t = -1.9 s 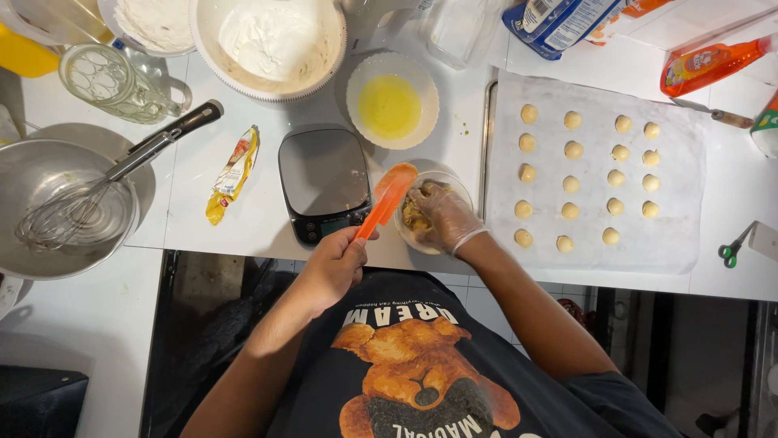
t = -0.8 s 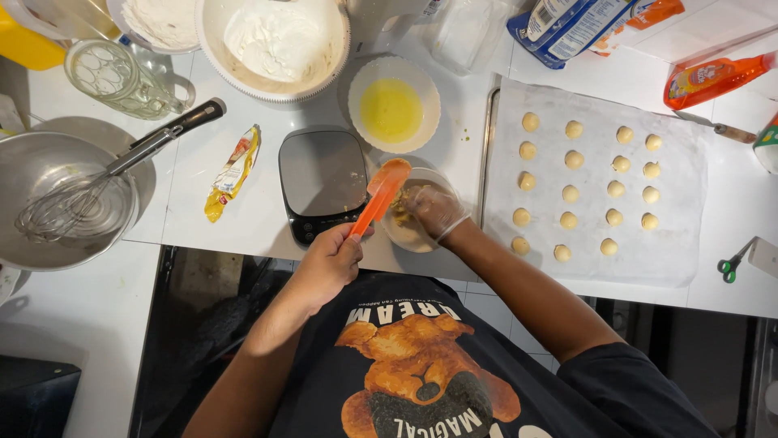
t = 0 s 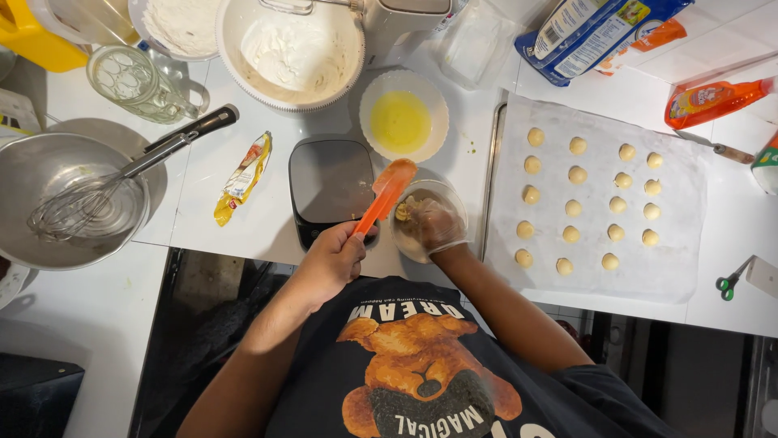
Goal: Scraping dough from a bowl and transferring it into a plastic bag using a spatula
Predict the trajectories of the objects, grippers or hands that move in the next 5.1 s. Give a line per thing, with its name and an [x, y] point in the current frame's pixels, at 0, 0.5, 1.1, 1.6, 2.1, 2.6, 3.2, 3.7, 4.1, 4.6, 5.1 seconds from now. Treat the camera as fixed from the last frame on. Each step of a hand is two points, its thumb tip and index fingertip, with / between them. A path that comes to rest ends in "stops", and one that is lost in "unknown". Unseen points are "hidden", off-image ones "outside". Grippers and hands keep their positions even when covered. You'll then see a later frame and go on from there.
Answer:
orange spatula: [385, 197] [381, 199] [379, 202] [382, 199] [377, 202] [361, 216] [371, 214] [370, 212] [376, 209] [377, 209] [380, 215]
large lump of yellow dough: [408, 212] [410, 211] [419, 208] [429, 213] [422, 215] [421, 208] [413, 240] [424, 219] [439, 231] [437, 228] [459, 235]
left hand: [360, 235]/[378, 231] [355, 238]/[371, 230] [354, 244]/[368, 233] [355, 241]/[368, 230] [351, 245]/[366, 235] [333, 258]/[353, 250] [339, 256]/[359, 249] [341, 253]/[362, 248] [346, 253]/[365, 244] [348, 253]/[366, 243] [351, 254]/[370, 249]
right hand: [405, 216]/[416, 214] [412, 234]/[404, 209] [422, 229]/[422, 207] [444, 213]/[445, 201] [426, 239]/[429, 208] [413, 225]/[416, 208] [424, 230]/[428, 202] [415, 225]/[417, 210] [439, 209]/[427, 198] [455, 205]/[433, 211] [472, 201]/[444, 210]

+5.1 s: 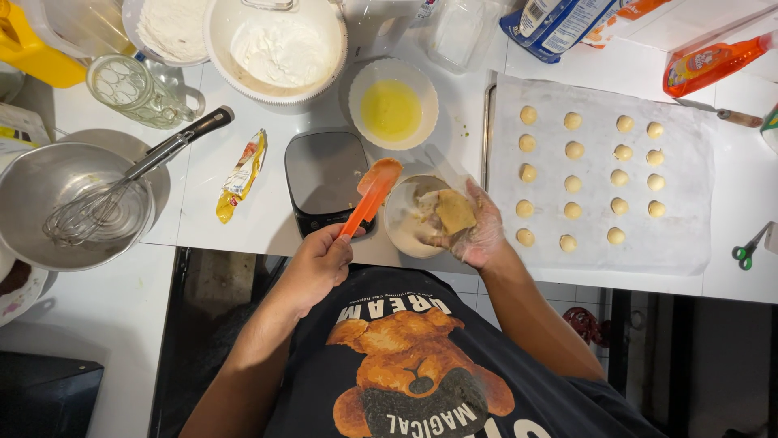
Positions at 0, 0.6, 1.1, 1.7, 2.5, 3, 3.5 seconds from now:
orange spatula: [372, 197] [369, 200] [368, 201] [360, 205] [433, 215] [383, 234] [361, 243]
large lump of yellow dough: [453, 213] [445, 208] [420, 205] [420, 210] [421, 217] stops
left hand: [346, 237]/[365, 231] [343, 241]/[363, 237] [339, 243]/[360, 238] [333, 243]/[355, 241] [405, 254]/[422, 257] [374, 281]/[386, 267] [347, 298]/[338, 274]
right hand: [464, 178]/[437, 190] [427, 209]/[431, 206] [411, 205]/[420, 180] [433, 226]/[440, 223] [446, 205]/[442, 199] [428, 226]/[420, 201] [436, 199]/[419, 182]

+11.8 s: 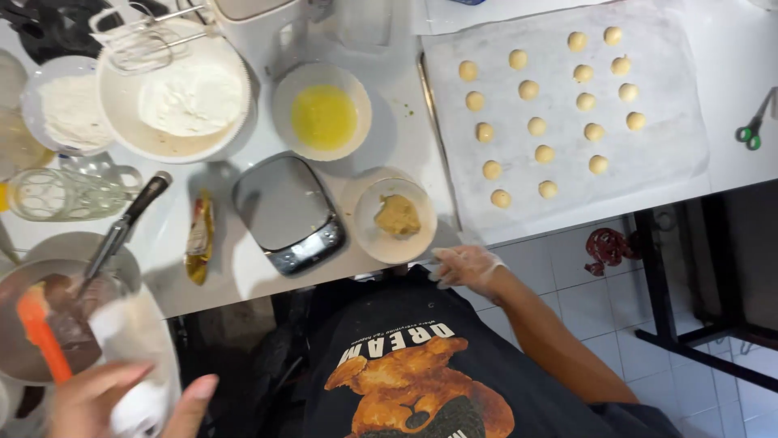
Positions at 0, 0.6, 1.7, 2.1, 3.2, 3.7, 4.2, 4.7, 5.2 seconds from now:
small white dough bowl: [395, 220] [394, 227] [692, 188] outside outside stops
large lump of yellow dough: [396, 215] [404, 222] [693, 184] outside outside stops
white plastic bag: [136, 359] [388, 339] [671, 259] [759, 235] outside [748, 158] outside [773, 138] [773, 138]
left hand: [244, 361]/[212, 343] [393, 261]/[371, 236] [706, 229]/[683, 211] outside/[775, 137] outside [765, 114]/[738, 98] outside [756, 163]/[751, 127] [766, 189]/[753, 182]
right hand: [438, 253]/[436, 264] [528, 268]/[511, 264] outside outside outside outside/[774, 140] outside [737, 72]/[743, 69] outside

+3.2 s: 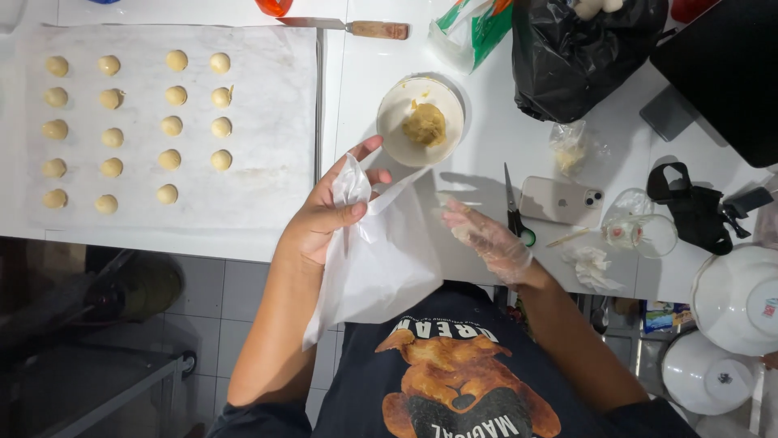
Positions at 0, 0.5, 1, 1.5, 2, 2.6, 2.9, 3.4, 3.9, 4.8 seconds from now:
white plastic bag: [377, 249] [393, 235] [414, 222] [419, 220] [419, 220] [411, 212] [406, 217] [405, 216] [402, 198] [412, 201]
left hand: [366, 202]/[368, 140] [356, 184]/[336, 158] [392, 230]/[385, 199] [362, 239]/[369, 197] [344, 271]/[330, 257] [384, 279]/[382, 286] [372, 277]/[372, 286] [353, 236]/[359, 231] [402, 251]/[395, 214] [422, 262]/[403, 212]
right hand: [470, 228]/[452, 200] [428, 226]/[442, 224] [462, 178]/[476, 150] [433, 135]/[441, 133] [429, 109]/[422, 101] [396, 217]/[388, 209] [417, 217]/[406, 205] [443, 224]/[437, 206] [406, 242]/[405, 222] [452, 242]/[450, 208]

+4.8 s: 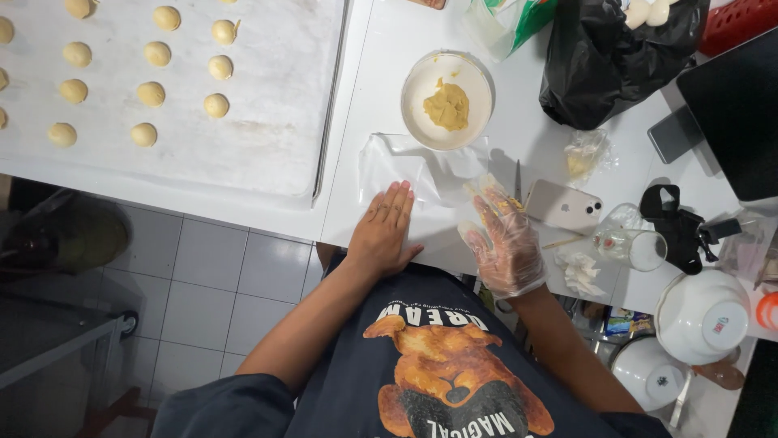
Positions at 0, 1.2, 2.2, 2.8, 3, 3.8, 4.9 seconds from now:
white plastic bag: [422, 183] [427, 177] [426, 196] [376, 257] [341, 288] [422, 228] [412, 212]
small piece of yellow dough: hidden hidden [411, 211] [369, 250] [338, 276] [407, 209] [421, 196]
left hand: [422, 247]/[411, 193] [426, 252]/[411, 195] [396, 208]/[388, 210] [349, 274]/[347, 259] [289, 307]/[288, 292] [363, 217]/[349, 201] [363, 184]/[355, 191]
right hand: [466, 231]/[474, 197] [496, 234]/[501, 201] [424, 253]/[424, 249] [397, 223]/[405, 206] [373, 237]/[379, 223] [464, 184]/[481, 185] [378, 254]/[408, 185]

